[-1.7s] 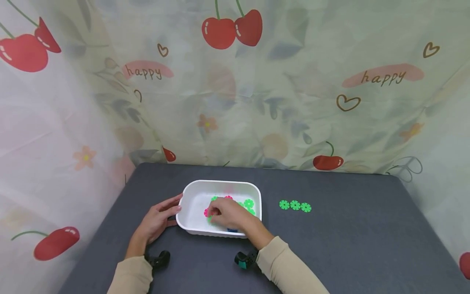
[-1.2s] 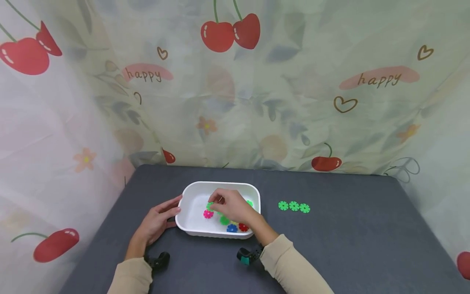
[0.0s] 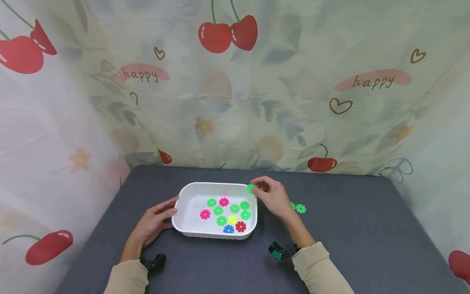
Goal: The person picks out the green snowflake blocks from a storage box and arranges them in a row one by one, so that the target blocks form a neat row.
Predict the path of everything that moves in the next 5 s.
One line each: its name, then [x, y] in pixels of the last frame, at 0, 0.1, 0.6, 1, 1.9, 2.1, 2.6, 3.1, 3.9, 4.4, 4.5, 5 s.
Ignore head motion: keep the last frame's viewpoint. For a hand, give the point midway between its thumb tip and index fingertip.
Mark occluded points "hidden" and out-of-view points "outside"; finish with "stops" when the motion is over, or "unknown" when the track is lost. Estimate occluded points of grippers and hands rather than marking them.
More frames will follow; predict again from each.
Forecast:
green snowflake block: [251, 189] [254, 189] [274, 190] [289, 192] [311, 207] stops
right hand: [251, 185] [254, 185] [273, 186] [287, 188] [307, 201] [308, 203] [308, 200] [302, 184] [281, 176] [258, 177] [253, 178] [231, 184]

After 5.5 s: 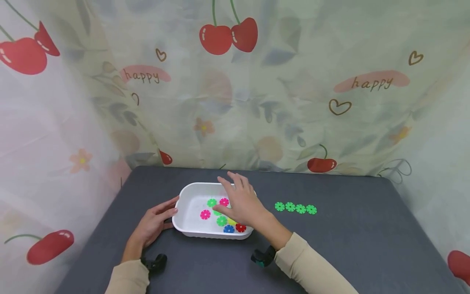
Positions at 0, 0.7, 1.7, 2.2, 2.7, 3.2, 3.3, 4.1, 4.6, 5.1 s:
green snowflake block: [217, 212] [217, 212] [217, 212] [218, 213] [213, 208] [217, 198] [219, 197] [246, 190] [269, 190] [297, 192]
right hand: [217, 191] [208, 199] [213, 205] [215, 208] [211, 206] [216, 197] [217, 195] [246, 185] [268, 185] [294, 187]

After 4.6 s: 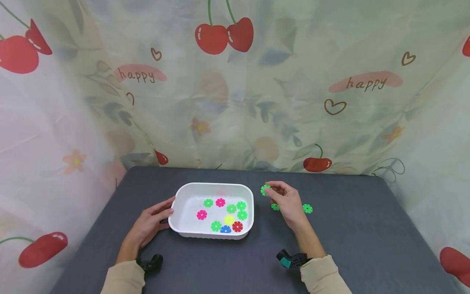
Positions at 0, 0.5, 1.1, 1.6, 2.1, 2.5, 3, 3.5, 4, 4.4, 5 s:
green snowflake block: [265, 189] [293, 191] [314, 202] [317, 208] [318, 209] hidden hidden hidden [318, 209] stops
right hand: [264, 185] [290, 186] [311, 196] [314, 202] [315, 197] [309, 186] [291, 179] [274, 177] unknown

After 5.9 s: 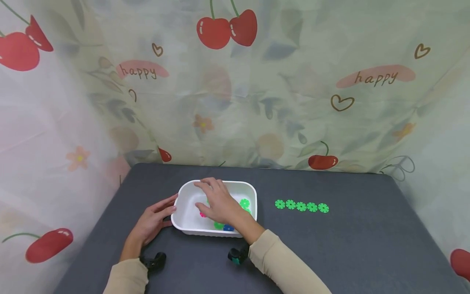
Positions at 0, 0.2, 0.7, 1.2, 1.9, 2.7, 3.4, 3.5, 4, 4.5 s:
green snowflake block: [211, 201] [211, 201] [211, 201] [214, 205] [214, 207] [213, 200] [225, 186] [227, 184] [245, 184] [266, 187]
right hand: [197, 193] [200, 196] [206, 198] [210, 200] [210, 204] [210, 198] [223, 182] [225, 181] [243, 180] [263, 182]

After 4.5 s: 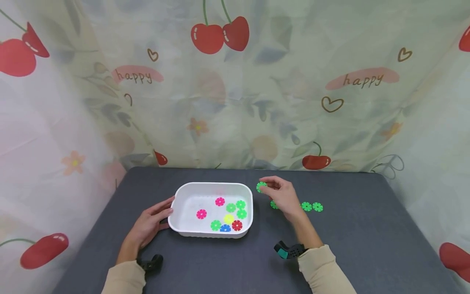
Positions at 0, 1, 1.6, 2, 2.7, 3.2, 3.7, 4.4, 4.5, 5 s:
green snowflake block: [261, 187] [316, 194] [328, 204] stops
right hand: [258, 183] [312, 188] [323, 198] [324, 200] [323, 184] [312, 174] [293, 171] [259, 175] [254, 177] [236, 185]

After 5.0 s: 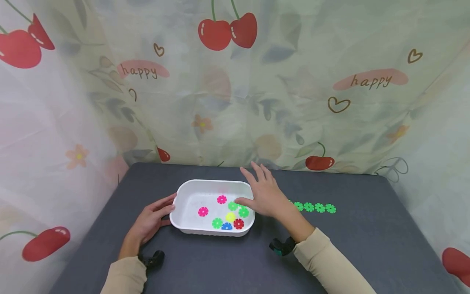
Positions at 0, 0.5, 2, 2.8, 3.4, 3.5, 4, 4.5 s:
green snowflake block: [217, 223] [217, 223] [216, 223] [216, 216] [216, 210] [216, 209] [216, 197] [232, 188]
right hand: [239, 183] [221, 195] [214, 214] [217, 216] [216, 209] [215, 207] [215, 196] [231, 185]

